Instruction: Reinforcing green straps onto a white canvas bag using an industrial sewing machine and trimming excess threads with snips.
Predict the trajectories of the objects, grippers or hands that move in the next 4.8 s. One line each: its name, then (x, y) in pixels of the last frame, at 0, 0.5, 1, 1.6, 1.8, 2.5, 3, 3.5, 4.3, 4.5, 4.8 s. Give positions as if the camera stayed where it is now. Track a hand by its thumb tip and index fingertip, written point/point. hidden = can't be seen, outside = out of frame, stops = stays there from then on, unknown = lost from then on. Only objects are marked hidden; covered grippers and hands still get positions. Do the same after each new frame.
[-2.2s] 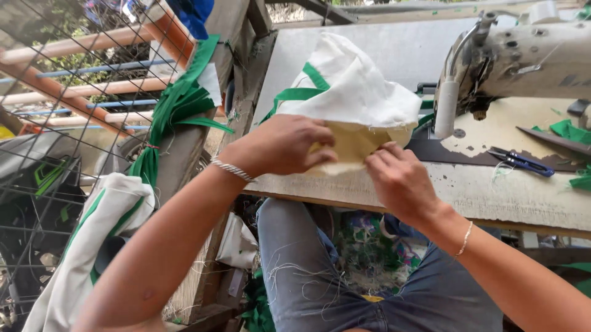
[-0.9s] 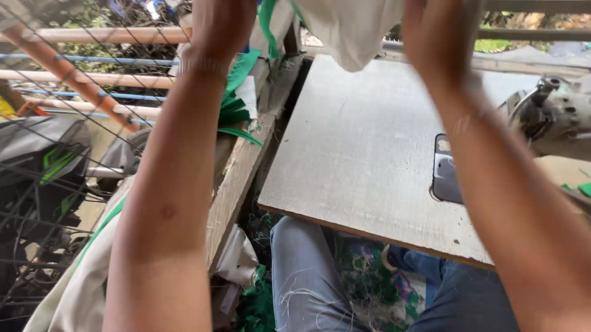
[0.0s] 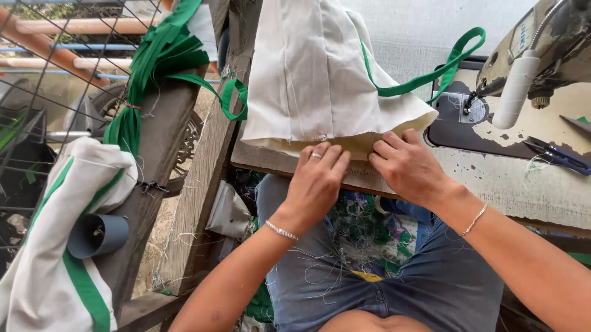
white canvas bag with green straps: (319, 78) (320, 89) (324, 97) (326, 97) (326, 96) (328, 97) (329, 102) (329, 102) (336, 98) stops
left hand: (346, 170)/(349, 153) (337, 169)/(342, 166) (337, 162)/(340, 162) (346, 173)/(339, 162) (347, 176)/(340, 162) (335, 162)/(340, 158) (344, 171)/(341, 165) (338, 166)/(339, 165) (342, 154)/(340, 155) (344, 155)/(341, 154) (344, 159)/(339, 157)
right hand: (375, 157)/(380, 161) (379, 164)/(380, 164) (379, 158)/(385, 159) (375, 169)/(379, 157) (379, 162)/(381, 156) (379, 158)/(384, 158) (379, 167)/(383, 163) (382, 158)/(388, 161) (391, 149)/(390, 154) (391, 150)/(391, 154) (387, 162)/(386, 162)

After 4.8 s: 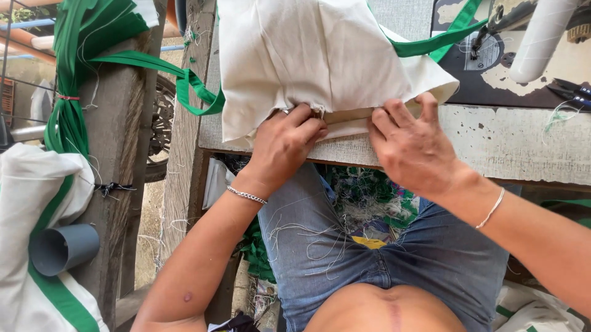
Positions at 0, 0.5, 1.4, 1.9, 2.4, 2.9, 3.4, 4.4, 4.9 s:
white canvas bag with green straps: (309, 55) (312, 59) (272, 98) (287, 107) (317, 135) (355, 131) (370, 123) (378, 122) (376, 120)
left hand: (328, 131)/(322, 131) (325, 146)/(318, 146) (362, 155)/(371, 151) (406, 143)/(416, 124) (417, 132)/(433, 119) (457, 101)/(465, 88) (462, 90)/(473, 73) (473, 83)/(480, 59) (468, 82)/(474, 60)
right hand: (378, 131)/(377, 131) (375, 131)/(379, 128) (357, 148)/(385, 104) (407, 139)/(424, 93) (428, 137)/(443, 97) (481, 96)/(488, 69) (484, 97)/(489, 62) (487, 92)/(487, 59) (493, 87)/(493, 53)

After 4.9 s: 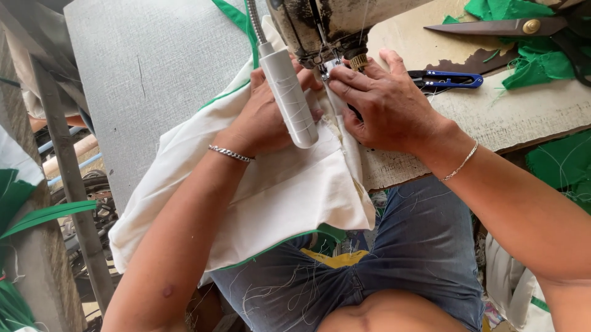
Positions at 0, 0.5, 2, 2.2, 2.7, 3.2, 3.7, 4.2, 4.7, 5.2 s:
white canvas bag with green straps: (259, 180) (257, 182) (236, 168) (233, 172) (226, 168) (221, 164) (223, 166) (218, 144) (204, 117) (197, 127)
left hand: (321, 111)/(317, 89) (318, 105)/(315, 98) (341, 163)/(348, 142) (342, 170)/(339, 140) (331, 166)/(337, 142) (332, 171)/(334, 137) (335, 174)/(338, 141) (330, 155)/(332, 115) (321, 121)/(321, 91) (274, 199)/(250, 202)
right hand: (344, 106)/(327, 79) (345, 106)/(328, 77) (552, 47)/outside (399, 151)/(392, 135) (341, 142)/(349, 114) (338, 149)/(345, 137) (340, 165)/(340, 140) (327, 156)/(332, 123) (319, 123)/(327, 93) (348, 166)/(351, 145)

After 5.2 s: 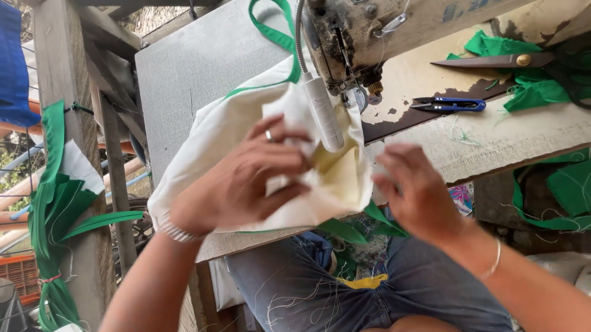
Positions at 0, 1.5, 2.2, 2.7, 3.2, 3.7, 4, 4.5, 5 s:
white canvas bag with green straps: (254, 134) (251, 195) (265, 196) (270, 200) (269, 201) (277, 205) (272, 204) (282, 202) (284, 212)
left hand: (311, 193)/(291, 196) (334, 201)/(331, 172) (352, 184)/(355, 171) (352, 192)/(360, 170) (349, 190)/(360, 158) (361, 189)/(366, 165) (349, 189)/(362, 170) (370, 188)/(373, 174) (356, 179)/(342, 162)
right hand: (371, 177)/(373, 159) (366, 254)/(361, 233) (370, 208)/(380, 200) (385, 216)/(376, 185) (383, 219)/(377, 189) (393, 217)/(382, 189) (383, 219)/(377, 194) (403, 217)/(387, 188) (403, 218)/(383, 190)

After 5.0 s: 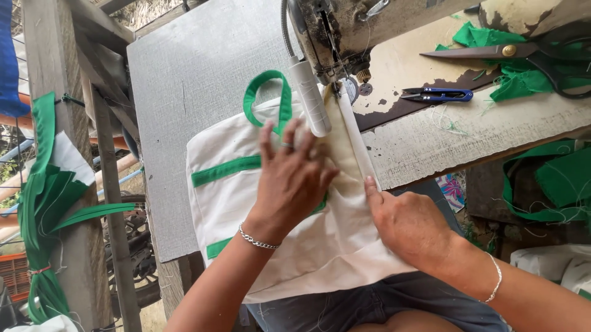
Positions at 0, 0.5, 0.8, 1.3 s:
white canvas bag with green straps: (272, 203) (271, 187) stops
left hand: (342, 169)/(329, 153) (358, 183)/(361, 163) (351, 175)/(351, 150) (347, 169)/(354, 143)
right hand: (390, 209)/(371, 182) (392, 208)/(368, 176) (376, 197)/(370, 170) (371, 187)/(367, 164)

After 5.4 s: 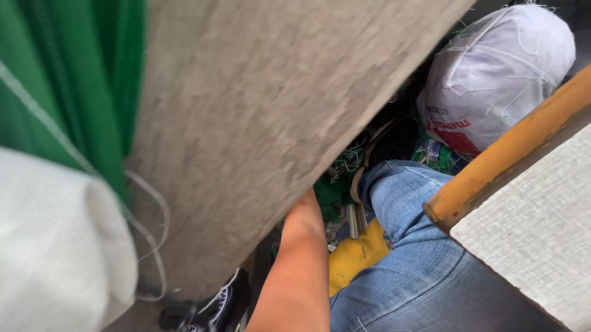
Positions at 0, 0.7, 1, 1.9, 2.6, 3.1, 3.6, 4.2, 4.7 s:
green zippered fabric panel: hidden (297, 213) (363, 235) outside outside outside outside outside outside
left hand: (305, 173)/(304, 173) (305, 234)/(311, 230) (342, 245)/(365, 233) outside outside outside unknown

